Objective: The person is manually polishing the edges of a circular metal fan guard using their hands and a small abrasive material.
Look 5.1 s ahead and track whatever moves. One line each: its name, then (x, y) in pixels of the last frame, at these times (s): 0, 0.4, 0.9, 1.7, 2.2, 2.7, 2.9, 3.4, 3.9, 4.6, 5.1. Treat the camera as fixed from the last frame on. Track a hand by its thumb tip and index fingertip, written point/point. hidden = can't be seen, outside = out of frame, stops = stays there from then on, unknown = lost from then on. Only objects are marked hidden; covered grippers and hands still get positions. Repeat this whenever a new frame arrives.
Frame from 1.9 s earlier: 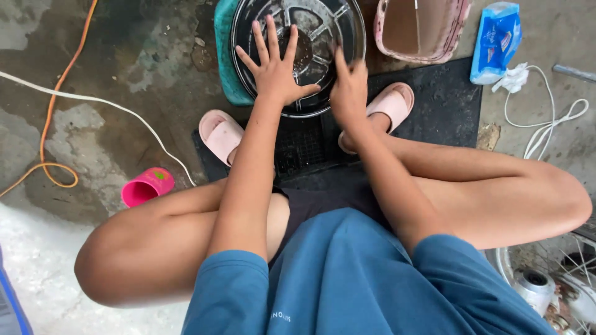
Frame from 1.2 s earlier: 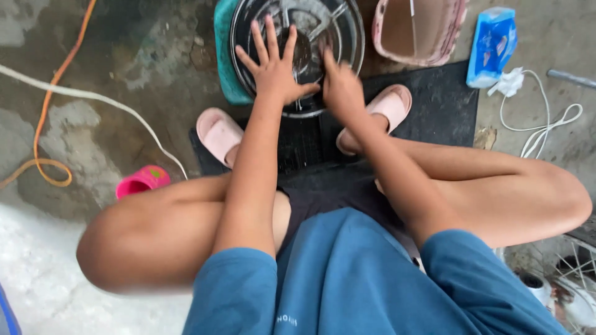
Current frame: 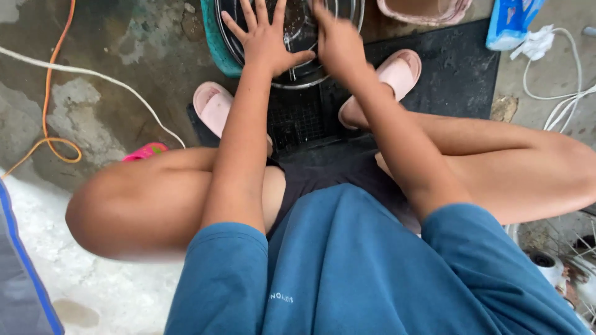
small dark brown piece of sandpaper: hidden (314, 22) outside (312, 16) (316, 15) outside (316, 20) outside (314, 27) (313, 28) outside
left hand: (313, 59)/outside (311, 59)/outside (313, 63)/outside (302, 38)/outside (302, 37)/outside (302, 38)/outside (301, 39)/outside (301, 39)/outside (301, 38)/outside (301, 37)/outside (302, 44)/outside
right hand: (324, 31)/(314, 9) (324, 43)/(316, 18) (324, 29)/(317, 8) (318, 43)/(313, 24) (317, 42)/(316, 28) (314, 25)/(313, 17) (317, 38)/(315, 30) (313, 19)/(309, 11) (316, 38)/(312, 31) (317, 40)/(314, 28) (316, 23)/(316, 8)

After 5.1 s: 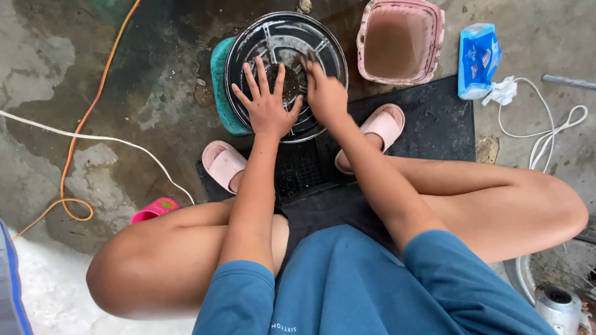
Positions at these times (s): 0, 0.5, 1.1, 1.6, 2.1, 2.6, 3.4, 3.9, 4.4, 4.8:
small dark brown piece of sandpaper: (308, 59) (302, 45) (383, 49) (316, 33) (303, 59) (304, 73) (304, 81) (302, 74) (303, 75) (317, 58)
right hand: (311, 80)/(310, 69) (309, 60)/(307, 52) (381, 63)/(386, 55) (320, 42)/(323, 42) (302, 45)/(302, 38) (310, 90)/(298, 73) (307, 93)/(302, 74) (310, 92)/(303, 75) (313, 88)/(305, 68) (317, 81)/(309, 65)

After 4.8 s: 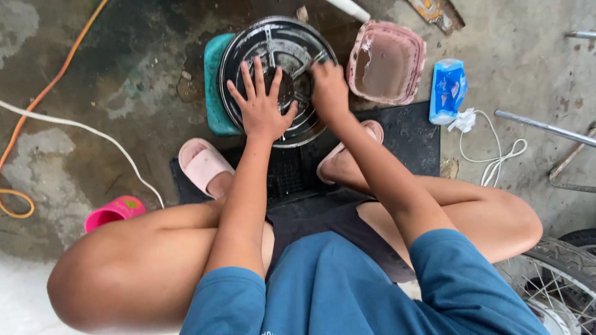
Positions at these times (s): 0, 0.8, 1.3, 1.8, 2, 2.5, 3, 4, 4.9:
small dark brown piece of sandpaper: (318, 63) (312, 69) (305, 77) (304, 77) (290, 86) (294, 82) (297, 81) (277, 96) (271, 84)
left hand: (294, 102)/(278, 64) (295, 100)/(277, 63) (294, 102)/(277, 64) (294, 102)/(276, 65) (293, 103)/(276, 65) (295, 100)/(277, 61) (292, 100)/(275, 62) (287, 115)/(249, 59) (291, 117)/(249, 60)
right hand: (315, 85)/(309, 68) (311, 83)/(306, 72) (311, 91)/(300, 82) (313, 86)/(299, 77) (306, 86)/(294, 80) (305, 82)/(295, 78) (307, 85)/(297, 79) (288, 97)/(280, 91) (283, 92)/(271, 85)

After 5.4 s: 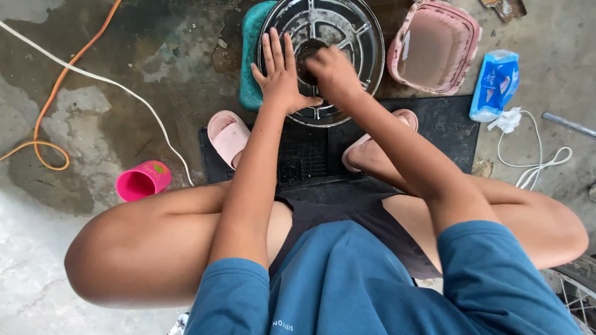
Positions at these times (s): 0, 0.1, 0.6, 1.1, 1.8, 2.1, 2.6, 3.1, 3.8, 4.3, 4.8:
small dark brown piece of sandpaper: (310, 61) (311, 63) (302, 67) (310, 64) (325, 61) (326, 64) (332, 68) (327, 66) (324, 63) (337, 70) (333, 66)
left hand: (318, 101)/(283, 36) (317, 101)/(283, 35) (311, 99)/(281, 36) (315, 100)/(286, 34) (321, 96)/(292, 32) (322, 94)/(291, 32) (321, 100)/(295, 34) (322, 98)/(299, 33) stops
right hand: (318, 70)/(309, 60) (320, 71)/(309, 59) (309, 78)/(304, 59) (315, 76)/(313, 71) (331, 71)/(325, 64) (335, 72)/(330, 68) (340, 75)/(333, 70) (335, 73)/(330, 71) (337, 74)/(328, 66) (346, 75)/(337, 69) (340, 76)/(332, 68)

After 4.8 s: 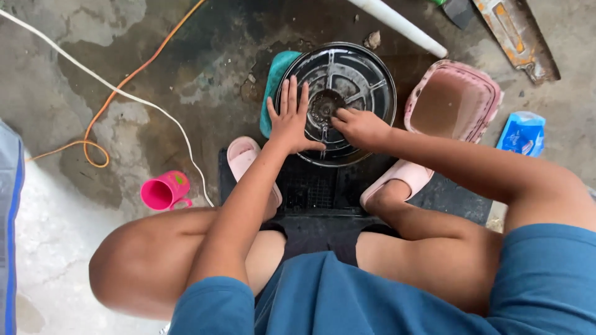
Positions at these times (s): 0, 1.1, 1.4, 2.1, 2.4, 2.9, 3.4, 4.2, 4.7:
small dark brown piece of sandpaper: (334, 117) (318, 116) (309, 107) (318, 99) (341, 99) (323, 93) stops
right hand: (341, 127)/(333, 119) (330, 129)/(319, 119) (318, 119)/(307, 112) (332, 109)/(318, 97) (350, 111)/(338, 100) (337, 101)/(325, 93) (340, 101)/(326, 92) (335, 101)/(323, 93) (341, 100)/(331, 95)

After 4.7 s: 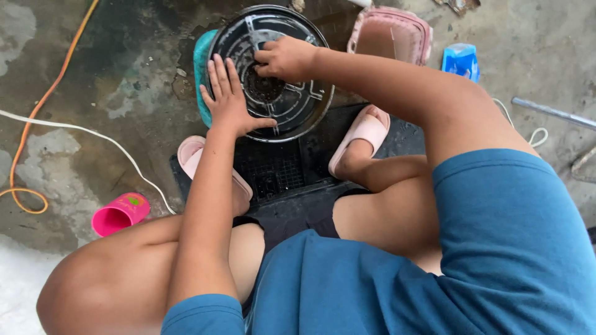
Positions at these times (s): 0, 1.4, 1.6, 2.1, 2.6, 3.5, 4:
small dark brown piece of sandpaper: (257, 65) hidden hidden (279, 53) (237, 64) (258, 58) (251, 46)
left hand: (274, 124)/(226, 61) (253, 104)/(224, 49) (280, 89)/(231, 12) (255, 111)/(208, 34) (256, 110)/(200, 36) (261, 113)/(222, 43) (259, 106)/(216, 38)
right hand: (275, 70)/(262, 67) (266, 85)/(243, 66) (253, 77)/(219, 50) (282, 59)/(277, 52) (245, 75)/(243, 75) (257, 71)/(256, 70) (258, 56)/(257, 52)

